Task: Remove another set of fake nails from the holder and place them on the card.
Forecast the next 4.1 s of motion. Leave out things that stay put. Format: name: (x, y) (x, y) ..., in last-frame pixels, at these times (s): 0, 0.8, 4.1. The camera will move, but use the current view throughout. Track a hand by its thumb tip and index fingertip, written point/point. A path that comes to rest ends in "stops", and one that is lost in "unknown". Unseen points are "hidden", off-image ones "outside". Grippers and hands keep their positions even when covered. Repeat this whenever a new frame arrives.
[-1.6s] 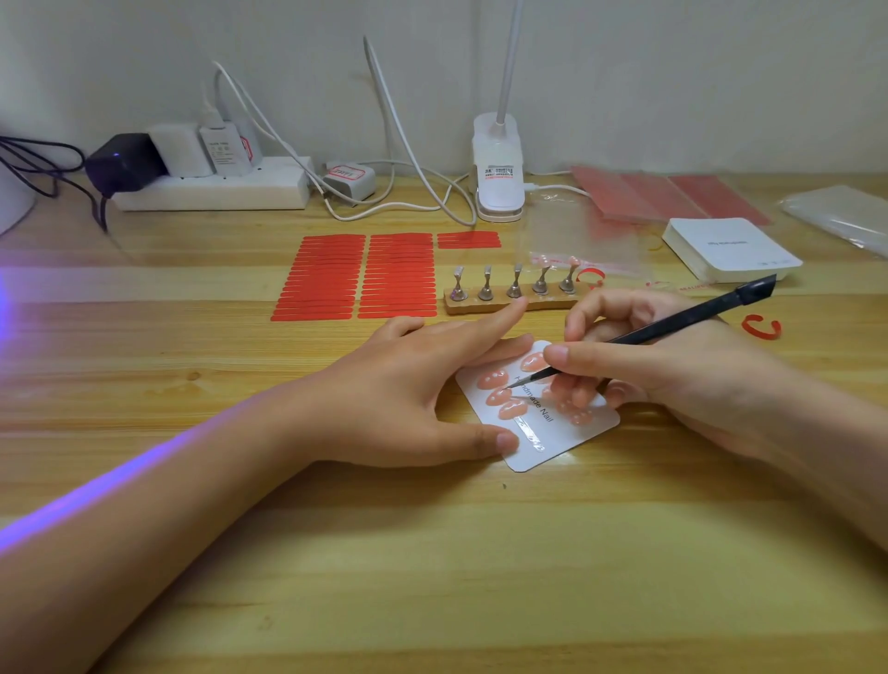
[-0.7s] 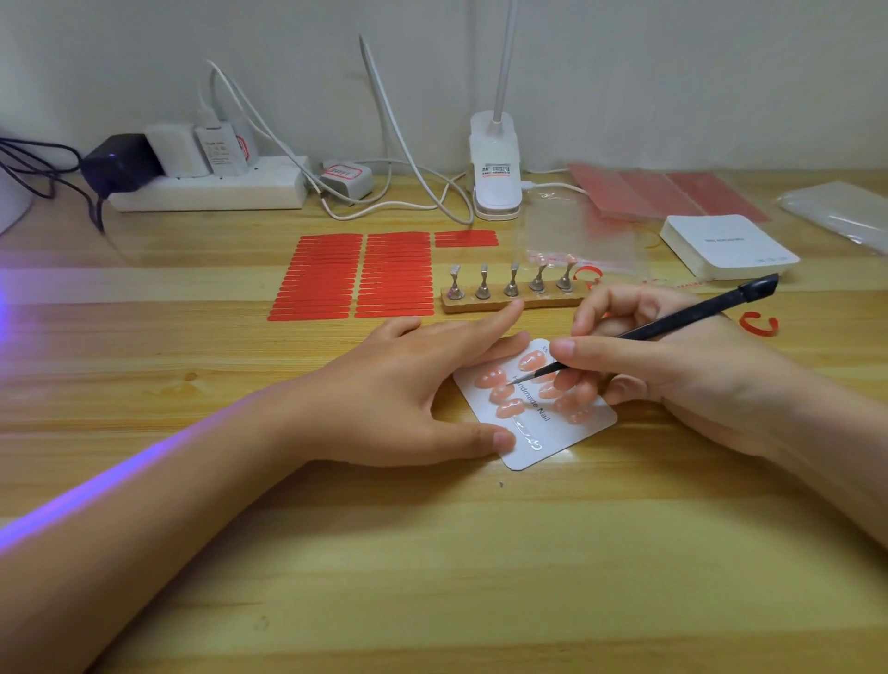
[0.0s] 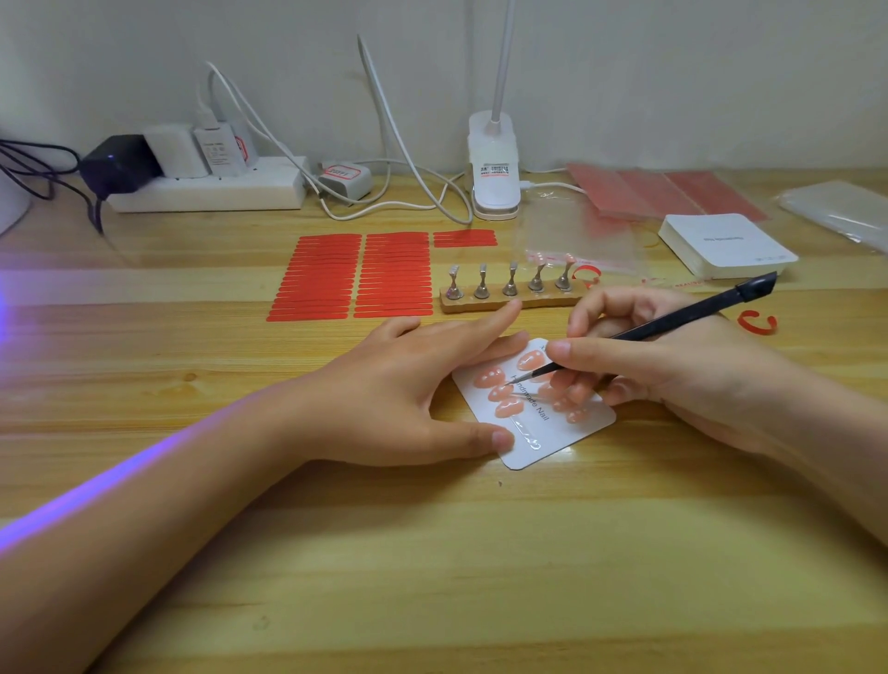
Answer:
black tweezers: (649, 329) (653, 336) (727, 404)
white nail display card: (533, 403) (533, 403) (507, 383)
left hand: (521, 441)/(554, 305) (521, 441)/(552, 304) (538, 435)/(517, 292)
right hand: (553, 360)/(566, 344) (550, 369)/(581, 358) (567, 359)/(612, 381)

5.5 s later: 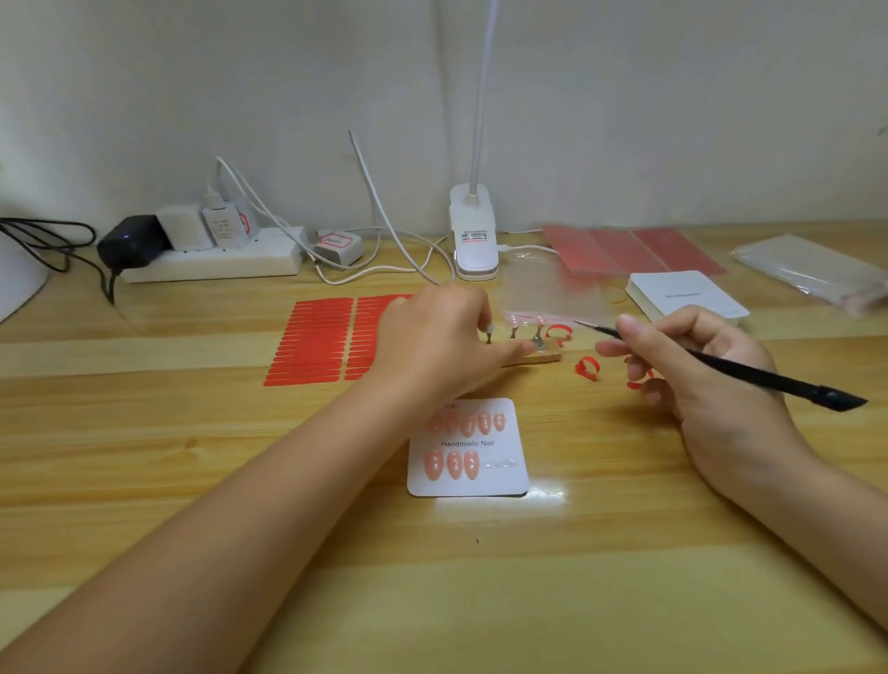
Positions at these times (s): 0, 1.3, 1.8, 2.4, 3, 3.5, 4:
black tweezers: (724, 366) (603, 271) (601, 263) (631, 214) (666, 317) (648, 371) (629, 410)
white nail display card: (468, 446) (468, 446) (468, 446) (468, 446) (468, 446) (468, 448) (484, 435)
pink fake nail: hidden (517, 320) (516, 321) (527, 281) (534, 348) (509, 400) (488, 439)
left hand: (533, 332)/(485, 325) (525, 337)/(516, 337) (528, 336)/(515, 336) (526, 336)/(515, 344) (514, 324)/(497, 297) (484, 475)/(473, 439) (470, 447)/(494, 397)
right hand: (626, 320)/(642, 335) (542, 296)/(552, 297) (539, 293)/(568, 277) (565, 247)/(588, 229) (594, 327)/(636, 320) (575, 386)/(609, 377) (543, 430)/(573, 422)

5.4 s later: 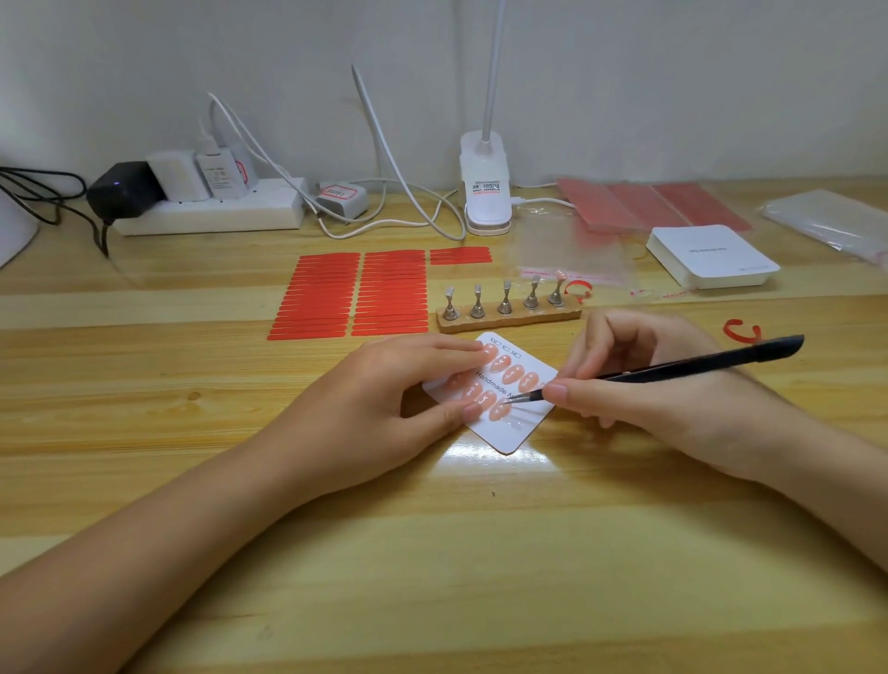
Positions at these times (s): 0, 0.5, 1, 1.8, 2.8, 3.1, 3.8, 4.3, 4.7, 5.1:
black tweezers: (658, 371) (669, 366) (676, 412) (731, 322) (745, 245) (708, 238) (689, 254) (685, 232) (714, 249) (694, 251)
left hand: (481, 405)/(497, 351) (480, 407)/(496, 353) (489, 405)/(493, 354) (521, 323)/(507, 295) (568, 290)/(562, 286) (573, 294)/(565, 289) stops
right hand: (552, 401)/(580, 390) (562, 385)/(598, 382) (542, 407)/(589, 418) (643, 290)/(676, 315) (638, 229)/(674, 237) (610, 241)/(637, 243) (602, 250)/(616, 253) (589, 236)/(613, 229) (617, 245)/(642, 249) (606, 244)/(621, 247)

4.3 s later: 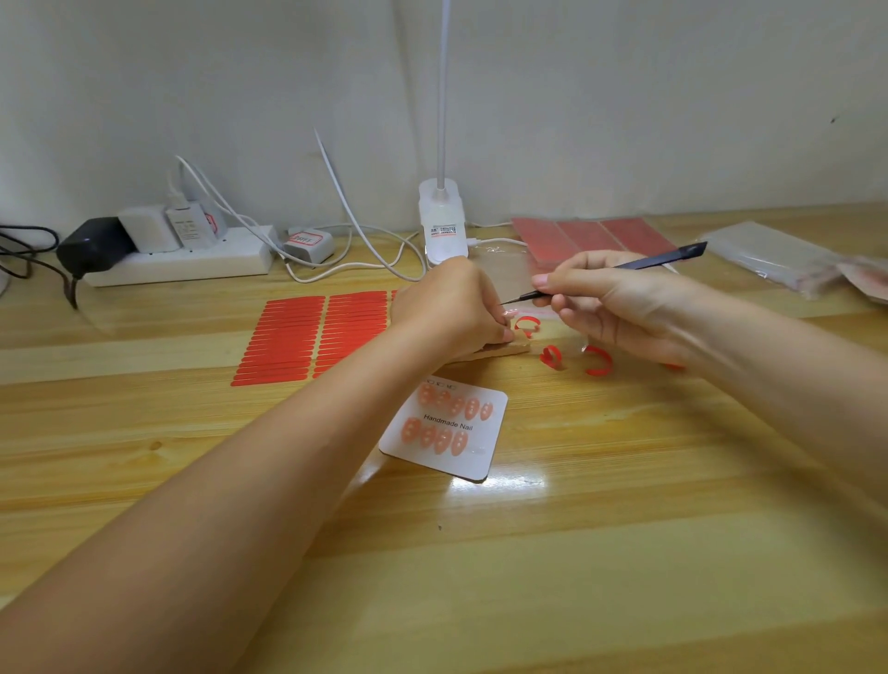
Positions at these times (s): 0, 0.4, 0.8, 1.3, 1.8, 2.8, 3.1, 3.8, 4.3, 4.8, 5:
black tweezers: (608, 274) (635, 287) (620, 290) (611, 291) (621, 278) (582, 369) (565, 363) (549, 369) (557, 372) (633, 356) (618, 394)
pink fake nail: (509, 313) (510, 313) (510, 312) (509, 312) (516, 277) (478, 423) (474, 438) (470, 450) stops
left hand: (519, 332)/(513, 326) (516, 333)/(509, 328) (520, 334)/(512, 327) (520, 333)/(510, 325) (514, 333)/(505, 332) (461, 437)/(462, 406) (465, 460)/(473, 414) (455, 450)/(474, 408) (455, 451)/(472, 405) (460, 455)/(466, 396) (488, 466)/(451, 390)
right hand: (526, 279)/(547, 272) (554, 286)/(574, 288) (544, 284)/(556, 287) (537, 288)/(556, 283) (564, 260)/(586, 255) (526, 404)/(547, 380) (494, 425)/(526, 390) (502, 422)/(517, 395) (501, 439)/(516, 409) (546, 371)/(566, 362) (513, 399)/(539, 391)

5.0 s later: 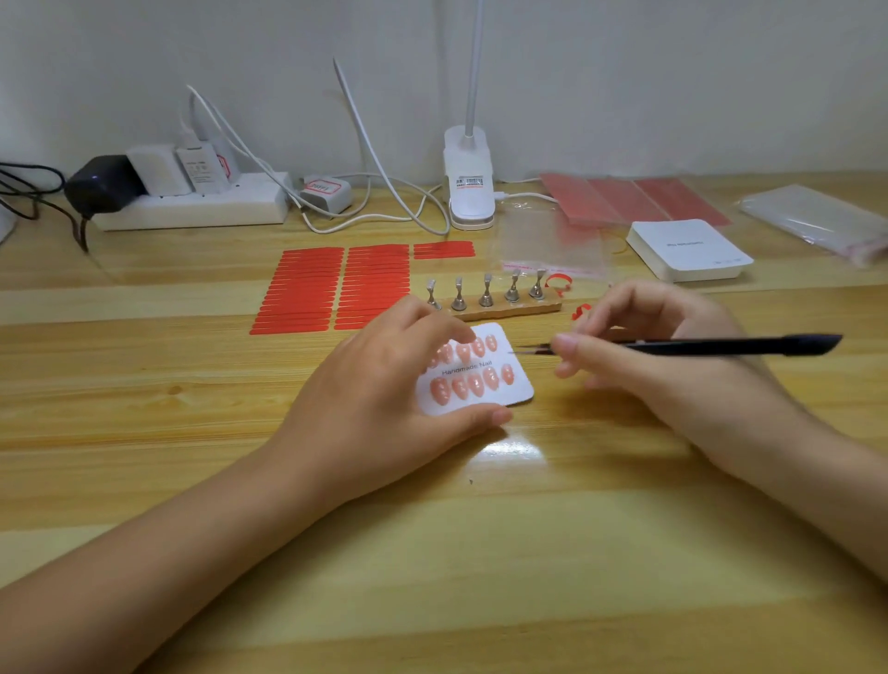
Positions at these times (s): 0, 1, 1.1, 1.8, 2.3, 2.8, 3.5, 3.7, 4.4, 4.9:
black tweezers: (677, 347) (653, 337) (654, 337) (654, 335) (655, 356) (661, 355) (685, 346) (683, 370) (675, 377) (694, 363)
white nail display card: (472, 368) (481, 377) (481, 376) (485, 380) (494, 383) (494, 384) (494, 383) (488, 378) (480, 379) (480, 373)
pink fake nail: (508, 374) (518, 388) (517, 388) (522, 387) (515, 409) (518, 410) (518, 401) stops
left hand: (526, 420)/(483, 344) (485, 409)/(502, 379) (485, 408)/(502, 376) (481, 402)/(502, 377) (473, 391)/(503, 378) (473, 394)/(503, 380) (474, 393)/(501, 379) (469, 394)/(494, 380) (473, 401)/(492, 377) (495, 403)/(481, 364)
right hand: (560, 350)/(584, 345) (564, 366)/(579, 346) (566, 365)/(576, 338) (584, 365)/(595, 342) (578, 393)/(593, 369) (572, 394)/(591, 372) (590, 377)/(607, 360) (578, 394)/(604, 386) (564, 394)/(591, 394) (575, 364)/(604, 363)

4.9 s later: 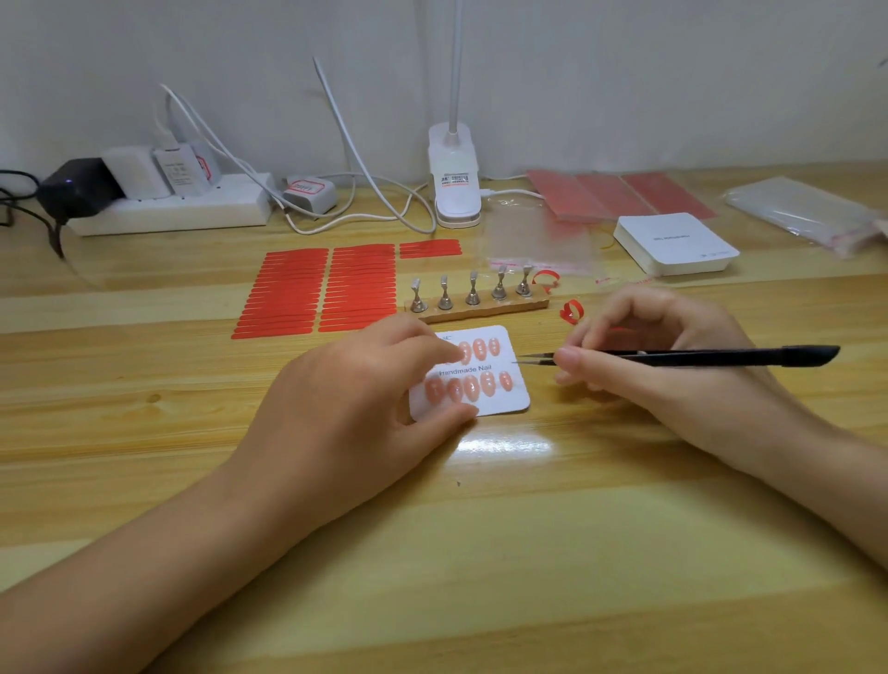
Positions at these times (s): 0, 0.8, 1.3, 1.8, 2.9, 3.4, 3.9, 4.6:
black tweezers: (680, 357) (673, 348) (636, 321) (634, 324) (648, 336) (637, 325) (634, 320) (626, 318)
white nail display card: (468, 372) (488, 426) (499, 425) (500, 424) (498, 424) (500, 424) (487, 425) (487, 424)
left hand: (480, 403)/(467, 363) (498, 392)/(488, 364) (505, 440)/(494, 376) (508, 444)/(498, 373) (502, 440)/(497, 373) (505, 440)/(501, 373) (481, 434)/(507, 365) (482, 428)/(521, 368)
right hand: (560, 361)/(590, 359) (559, 340)/(558, 342) (541, 335)/(555, 326) (544, 337)/(552, 318) (550, 365)/(569, 353) (558, 332)/(571, 328) (553, 332)/(570, 323) (547, 334)/(561, 326)

